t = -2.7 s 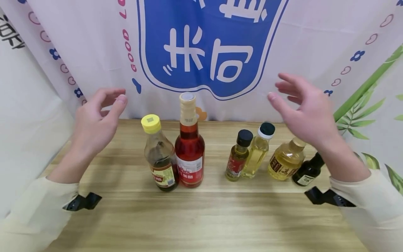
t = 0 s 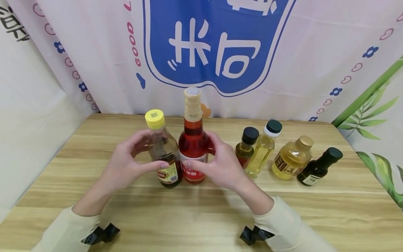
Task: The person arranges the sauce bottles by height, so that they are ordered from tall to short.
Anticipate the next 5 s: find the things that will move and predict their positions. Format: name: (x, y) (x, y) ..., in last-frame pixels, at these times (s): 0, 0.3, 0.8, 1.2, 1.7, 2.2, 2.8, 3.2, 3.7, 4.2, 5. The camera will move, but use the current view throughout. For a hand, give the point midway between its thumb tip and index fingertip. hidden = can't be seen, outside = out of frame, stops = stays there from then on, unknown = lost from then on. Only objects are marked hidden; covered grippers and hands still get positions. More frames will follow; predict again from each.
tall red vinegar bottle: (193, 144) (193, 144) (193, 144) (194, 144) (196, 140) (193, 130) (186, 121) (181, 114) (177, 107) (173, 103) (170, 100)
right hand: (186, 146) (185, 146) (185, 145) (186, 145) (187, 141) (185, 132) (179, 120) (174, 114) (170, 106) (167, 104) (166, 101)

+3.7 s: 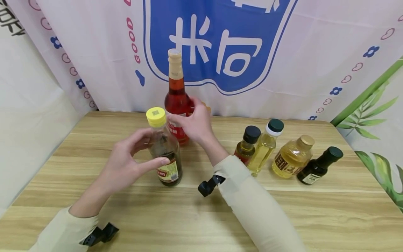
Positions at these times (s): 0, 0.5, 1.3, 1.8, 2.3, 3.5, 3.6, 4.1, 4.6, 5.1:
tall red vinegar bottle: (178, 105) (174, 101) (170, 98) stops
right hand: (171, 105) (167, 102) (166, 99) (166, 99) (166, 99) (167, 95) (168, 92) (178, 84) (224, 89) (264, 113)

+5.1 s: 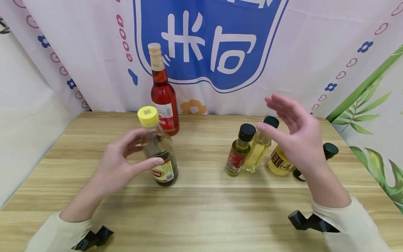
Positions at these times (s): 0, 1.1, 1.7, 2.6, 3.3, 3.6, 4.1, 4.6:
yellow-capped dark vinegar bottle: (159, 148) (158, 148) (158, 148) (159, 148) (159, 149) (160, 148) (169, 128) (181, 113)
left hand: (154, 146) (153, 145) (152, 145) (153, 148) (155, 151) (156, 148) (165, 127) (176, 112)
right hand: (259, 111) (253, 141) stops

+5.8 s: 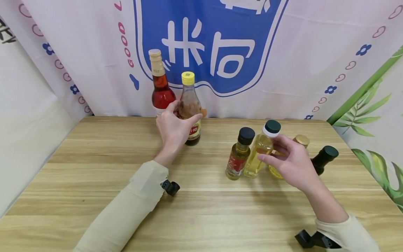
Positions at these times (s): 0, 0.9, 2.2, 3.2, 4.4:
left hand: (185, 106) (183, 107) (179, 109) (212, 125) (238, 149)

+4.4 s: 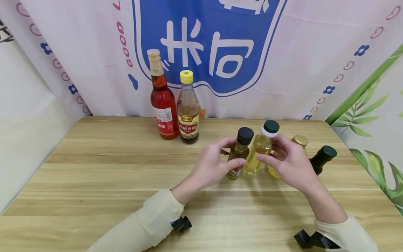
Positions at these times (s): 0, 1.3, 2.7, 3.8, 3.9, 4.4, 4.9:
slim pale oil bottle with green cap: (260, 148) (260, 148) (224, 107) (213, 114) stops
right hand: (254, 145) (254, 144) (218, 106) (206, 109) (206, 109) (205, 111) (206, 114)

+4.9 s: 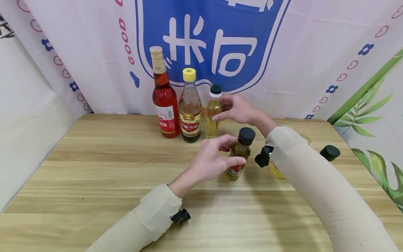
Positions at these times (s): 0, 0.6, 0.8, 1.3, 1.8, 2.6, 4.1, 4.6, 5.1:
right hand: (208, 113) (208, 112) (208, 112) (221, 101) (252, 98) (319, 131) (313, 163) stops

